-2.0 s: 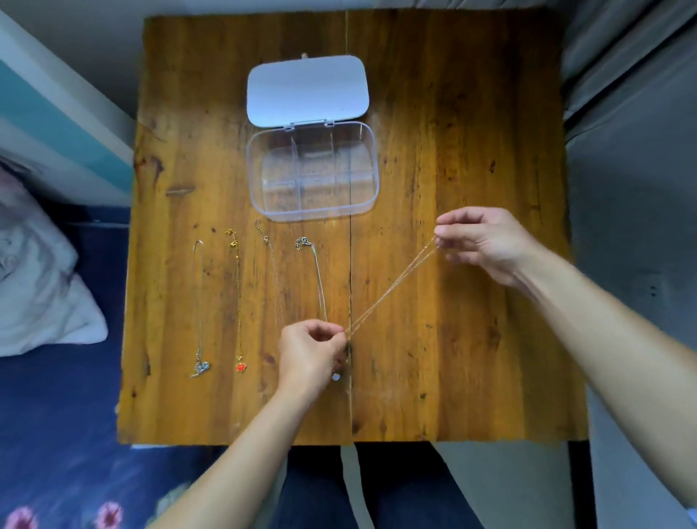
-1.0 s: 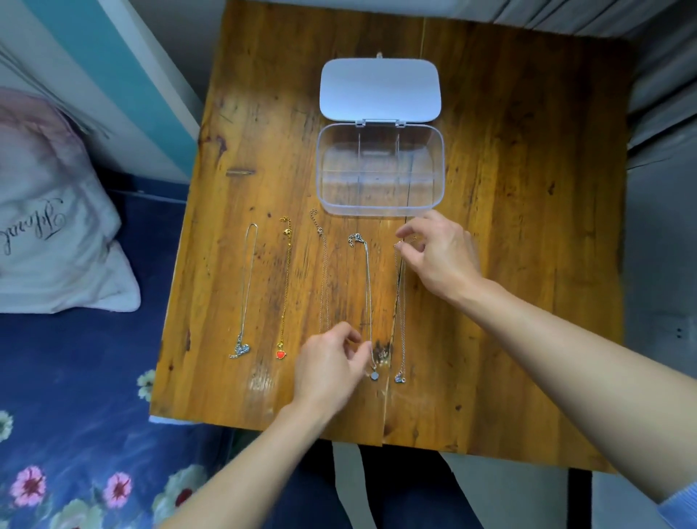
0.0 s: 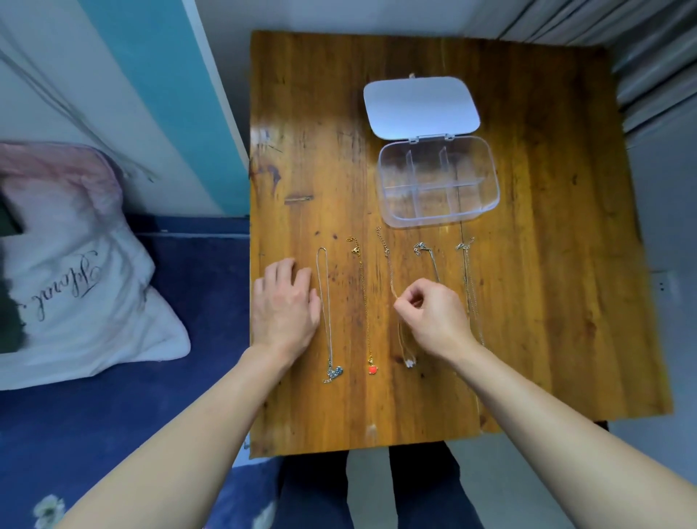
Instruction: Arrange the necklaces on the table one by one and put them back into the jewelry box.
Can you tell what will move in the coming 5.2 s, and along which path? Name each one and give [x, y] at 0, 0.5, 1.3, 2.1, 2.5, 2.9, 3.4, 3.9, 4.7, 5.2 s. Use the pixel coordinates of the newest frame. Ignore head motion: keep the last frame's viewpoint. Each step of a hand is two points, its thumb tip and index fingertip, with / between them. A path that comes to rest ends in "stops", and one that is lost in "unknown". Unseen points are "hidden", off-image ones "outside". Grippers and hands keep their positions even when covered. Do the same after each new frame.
thin rose-gold necklace: [395, 300] [447, 196] [399, 177] [393, 178] stops
silver necklace with round pendant: [433, 270] [433, 270] [433, 270] [443, 310] [445, 308] [478, 242] [495, 146] [466, 153] [434, 174] [434, 174]
left hand: [311, 291]/[303, 277] [378, 199]/[372, 198] [403, 197]/[396, 193] [435, 283]/[434, 277] [447, 284]/[439, 282] [484, 191]/[487, 183] [519, 57]/[531, 49] [475, 117]/[484, 115] [379, 245]/[372, 251] [330, 290]/[318, 296]
right hand: [401, 301]/[403, 308] [468, 172]/[461, 168] [433, 159]/[424, 155] [495, 263]/[501, 239] [493, 265]/[500, 239] [493, 265]/[502, 239] [494, 265]/[501, 238] [493, 265]/[500, 240] [463, 266]/[460, 259] [363, 300]/[370, 303]

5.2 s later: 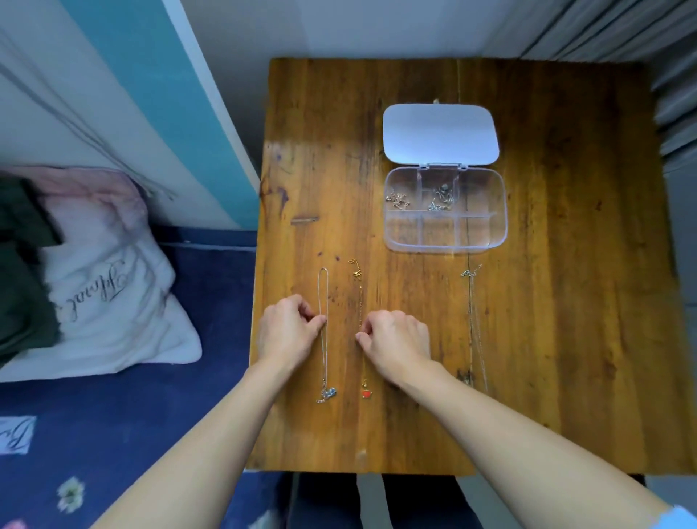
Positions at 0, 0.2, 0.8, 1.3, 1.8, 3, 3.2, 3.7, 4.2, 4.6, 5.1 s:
clear jewelry box with white lid: [444, 202] [444, 202] [444, 202] [444, 202] [444, 202] [444, 202] [444, 202] [444, 202] [443, 202] [410, 199] [390, 194]
silver necklace with chunky pendant: [325, 338] [325, 338] [325, 338] [325, 344] [325, 344] [411, 219] [417, 217] [414, 226] [363, 222] stops
gold necklace with red heart pendant: [362, 329] [362, 331] [446, 250] [485, 201] [466, 214] [443, 194] stops
left hand: [328, 312]/[316, 318] [334, 316]/[318, 324] [332, 330]/[321, 341] [332, 328]/[323, 337] [333, 326]/[325, 336] [423, 186]/[428, 182] [404, 214]/[410, 210] [400, 231]/[401, 237] [410, 241]/[402, 242] [374, 234]/[367, 237] [395, 252]/[391, 248]
right hand: [360, 324]/[368, 326] [373, 330]/[379, 336] [463, 229]/[457, 227] [505, 178]/[500, 176] [467, 209]/[464, 204] [466, 251]/[460, 246] [468, 250]/[460, 246] [468, 250]/[459, 245] [500, 160]/[497, 164] [467, 158]/[464, 164] [483, 238]/[484, 243]

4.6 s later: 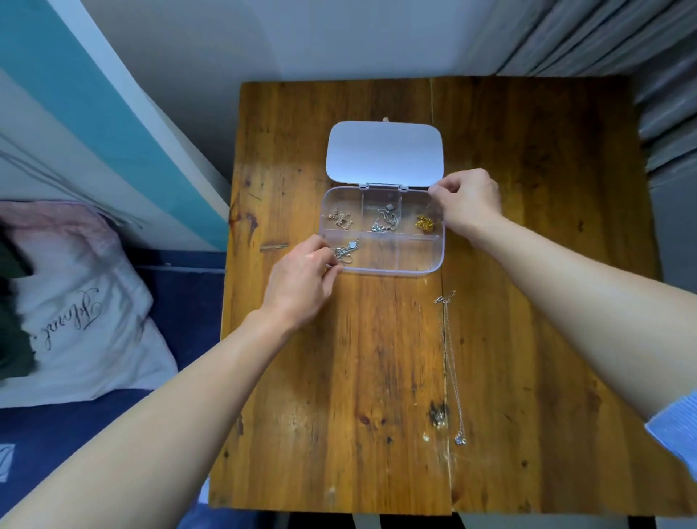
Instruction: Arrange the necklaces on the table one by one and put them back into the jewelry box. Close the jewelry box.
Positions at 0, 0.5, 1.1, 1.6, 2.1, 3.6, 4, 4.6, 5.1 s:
clear jewelry box with white lid: [382, 222] [358, 220] [355, 220] [355, 220] [355, 220] [361, 222] [379, 214] [383, 226] [381, 226]
thin necklace with small flower pendant: [451, 366] [451, 366] [444, 371] [455, 379] [630, 339] hidden hidden [618, 290] [618, 290]
left hand: [339, 262]/[334, 265] [359, 282]/[355, 278] [440, 298]/[423, 290] [454, 309]/[446, 308] [617, 248]/[626, 251] [299, 220]/[297, 220] [319, 220]/[323, 227] [319, 227]/[318, 224] [327, 236]/[318, 225]
right hand: [435, 182]/[435, 187] [454, 265]/[457, 269] [456, 431]/[459, 441] [478, 434]/[477, 445] [637, 406]/[640, 400] [415, 152]/[431, 154] [427, 140]/[434, 124] [437, 215]/[439, 192] [438, 254]/[437, 221]

